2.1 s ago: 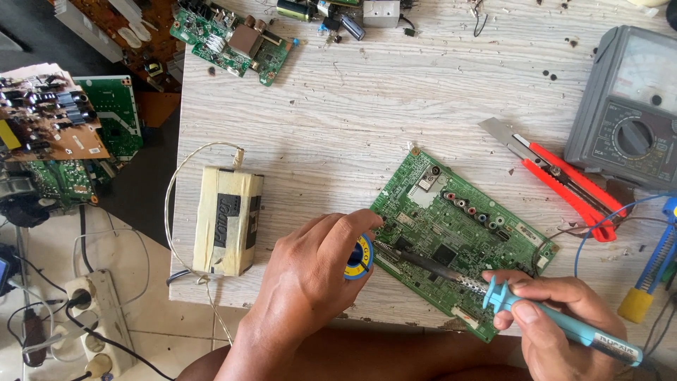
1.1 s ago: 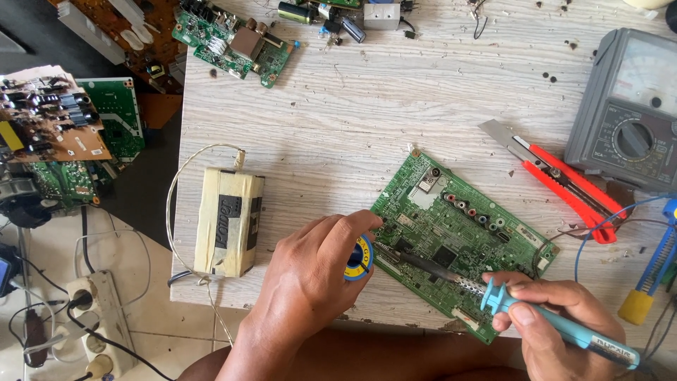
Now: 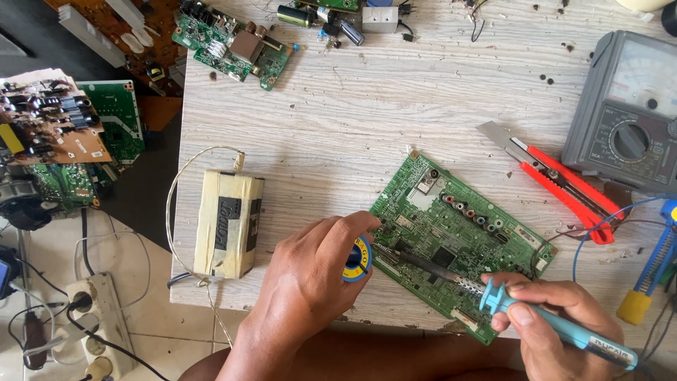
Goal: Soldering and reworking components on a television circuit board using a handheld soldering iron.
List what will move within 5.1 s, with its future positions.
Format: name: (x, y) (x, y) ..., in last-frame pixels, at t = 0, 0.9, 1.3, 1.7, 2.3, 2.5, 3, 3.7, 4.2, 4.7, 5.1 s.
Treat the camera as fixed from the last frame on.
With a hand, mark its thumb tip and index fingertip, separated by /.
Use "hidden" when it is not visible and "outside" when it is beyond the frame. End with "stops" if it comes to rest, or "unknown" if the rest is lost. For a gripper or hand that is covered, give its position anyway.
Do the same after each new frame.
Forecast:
blue and yellow solder spool: (357, 259) (357, 259) (357, 259) (355, 257) (364, 267) (365, 268) (366, 268) (365, 266) (364, 265) (365, 268) (367, 270)
left hand: (360, 265)/(369, 221) (361, 266)/(370, 222) (361, 266)/(371, 222) (362, 264)/(369, 218) (364, 266)/(378, 227) stops
right hand: (516, 317)/(518, 304) (519, 312)/(520, 301) (517, 313)/(517, 302) (519, 313)/(519, 302) (531, 317)/(532, 306) (525, 315)/(525, 307) (521, 315)/(522, 307) (523, 315)/(523, 305) (523, 314)/(525, 303) (524, 316)/(525, 306) (526, 317)/(528, 308)

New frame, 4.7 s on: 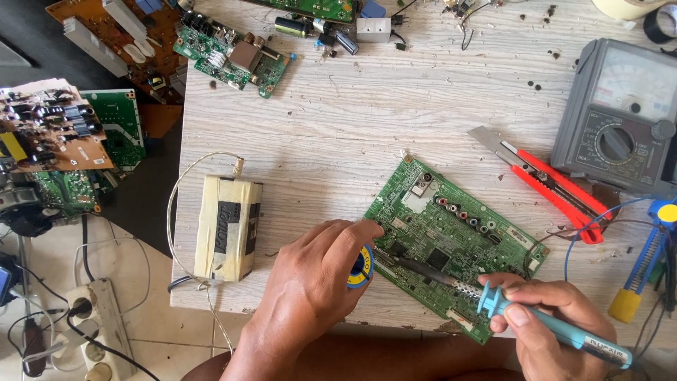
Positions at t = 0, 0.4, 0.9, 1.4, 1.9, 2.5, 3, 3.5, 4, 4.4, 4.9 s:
blue and yellow solder spool: (360, 267) (362, 269) (366, 273) (367, 272) (369, 274) (375, 276) (378, 278) (341, 247) (302, 210) (303, 200) hidden
left hand: (361, 267)/(373, 227) (361, 268)/(374, 230) (362, 272)/(381, 232) (364, 271)/(381, 230) (365, 273)/(386, 234) (370, 275)/(392, 236) (372, 275)/(393, 238) (358, 240)/(349, 208) (329, 209)/(303, 178) (330, 200)/(307, 173) (377, 245)/(369, 190)

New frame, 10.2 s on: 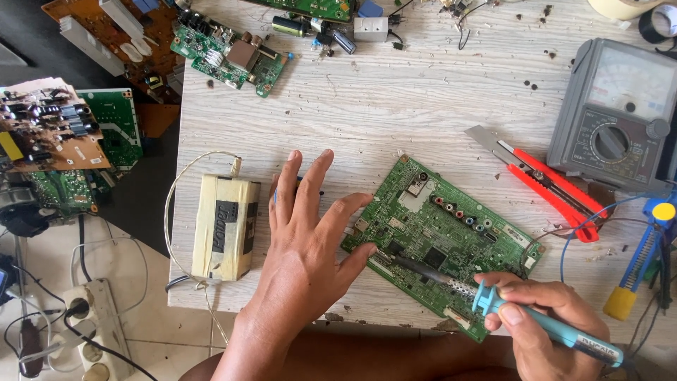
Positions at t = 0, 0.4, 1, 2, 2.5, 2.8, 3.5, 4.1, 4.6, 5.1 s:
light blue soldering iron: (496, 303) (495, 303) (494, 302) (495, 302) (506, 300) (517, 298) (522, 299) outside outside outside
left hand: (367, 247)/(367, 197) (367, 248)/(367, 197) (367, 247)/(367, 198) (367, 248)/(367, 198) (367, 248)/(366, 199) (366, 249)/(367, 200) (356, 247)/(365, 203) (327, 293)/(326, 261) outside unknown
right hand: (507, 315)/(509, 305) (507, 313)/(509, 305) (507, 313)/(507, 305) (507, 313)/(508, 303) (518, 312)/(521, 301) (535, 320)/(536, 296) (543, 323)/(544, 301) outside outside outside

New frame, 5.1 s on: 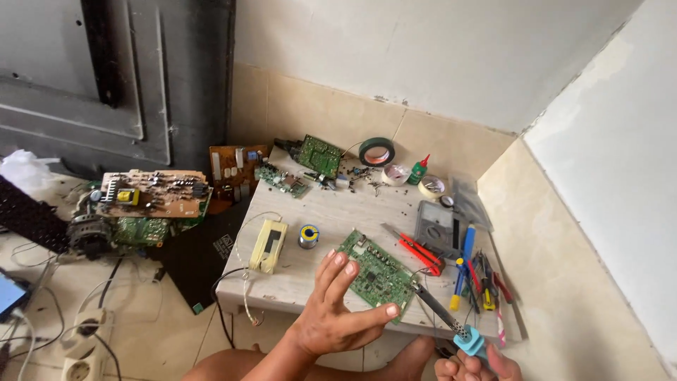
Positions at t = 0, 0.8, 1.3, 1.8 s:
light blue soldering iron: (470, 342) (458, 342) (453, 342) (446, 334)
left hand: (387, 313)/(394, 304) (378, 304)/(391, 299) (372, 297)/(395, 288) (360, 270)/(374, 248)

